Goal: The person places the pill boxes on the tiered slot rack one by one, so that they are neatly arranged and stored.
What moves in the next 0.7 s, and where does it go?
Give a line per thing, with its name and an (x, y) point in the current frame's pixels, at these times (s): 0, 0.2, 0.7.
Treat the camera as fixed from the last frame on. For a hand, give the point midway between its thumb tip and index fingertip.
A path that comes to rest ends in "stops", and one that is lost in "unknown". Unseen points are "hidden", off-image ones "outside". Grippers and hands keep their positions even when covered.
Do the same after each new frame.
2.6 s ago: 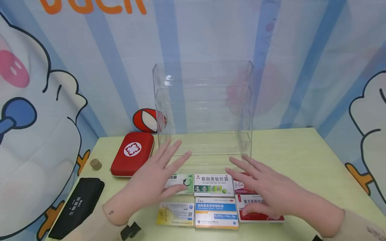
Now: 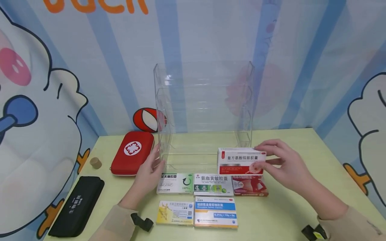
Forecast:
white and red pill box: (242, 162) (229, 147) (208, 113)
right hand: (250, 155) (238, 142) (219, 112)

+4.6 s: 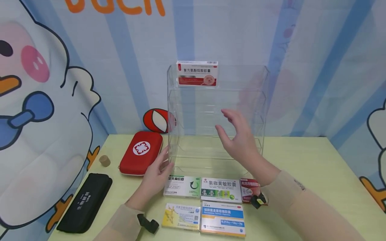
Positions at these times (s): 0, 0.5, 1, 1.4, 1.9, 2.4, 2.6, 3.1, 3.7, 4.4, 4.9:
blue, white and orange pill box: (223, 219) (223, 219) (223, 219) (223, 219) (223, 219) (224, 220) (224, 220) (226, 216) (228, 203) (241, 156) (251, 121)
right hand: (216, 118) (222, 147) (221, 178) (225, 195) (229, 207) (230, 211) (229, 210) (230, 204) (235, 193) (251, 153) (262, 121)

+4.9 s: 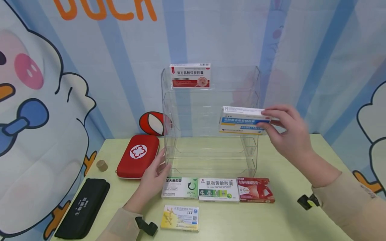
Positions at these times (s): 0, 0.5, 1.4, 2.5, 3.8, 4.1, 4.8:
blue, white and orange pill box: (244, 120) (243, 87) (239, 56) (237, 75) stops
right hand: (255, 120) (254, 88) (249, 58) (245, 71) (227, 96) (216, 119) (210, 151)

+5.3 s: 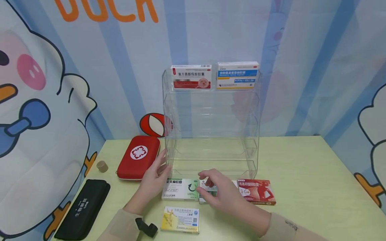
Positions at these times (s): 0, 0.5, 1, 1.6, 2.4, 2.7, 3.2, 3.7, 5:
yellow and white pill box: (180, 220) (180, 220) (180, 220) (180, 219) (182, 219) (186, 211) (199, 182) (204, 138) (199, 96)
right hand: (197, 178) (191, 191) (190, 200) (187, 209) (189, 207) (194, 198) (206, 175) (213, 136) (207, 97)

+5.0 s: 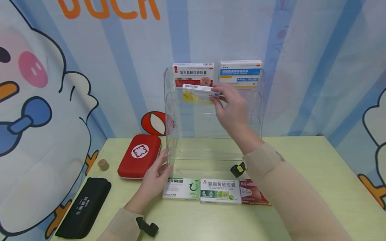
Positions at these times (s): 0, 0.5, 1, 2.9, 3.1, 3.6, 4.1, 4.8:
yellow and white pill box: (201, 94) (193, 99) (191, 103) stops
right hand: (209, 96) (201, 99) (201, 101) (221, 144) (227, 156) (240, 174) (251, 179) (255, 182)

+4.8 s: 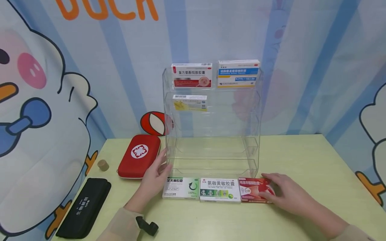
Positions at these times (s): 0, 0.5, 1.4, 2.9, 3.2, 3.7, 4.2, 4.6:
red pill box: (257, 190) (260, 190) (256, 178) (240, 96) (239, 88) (234, 97) stops
right hand: (254, 180) (257, 181) (258, 170) (250, 95) (248, 87) (241, 95) stops

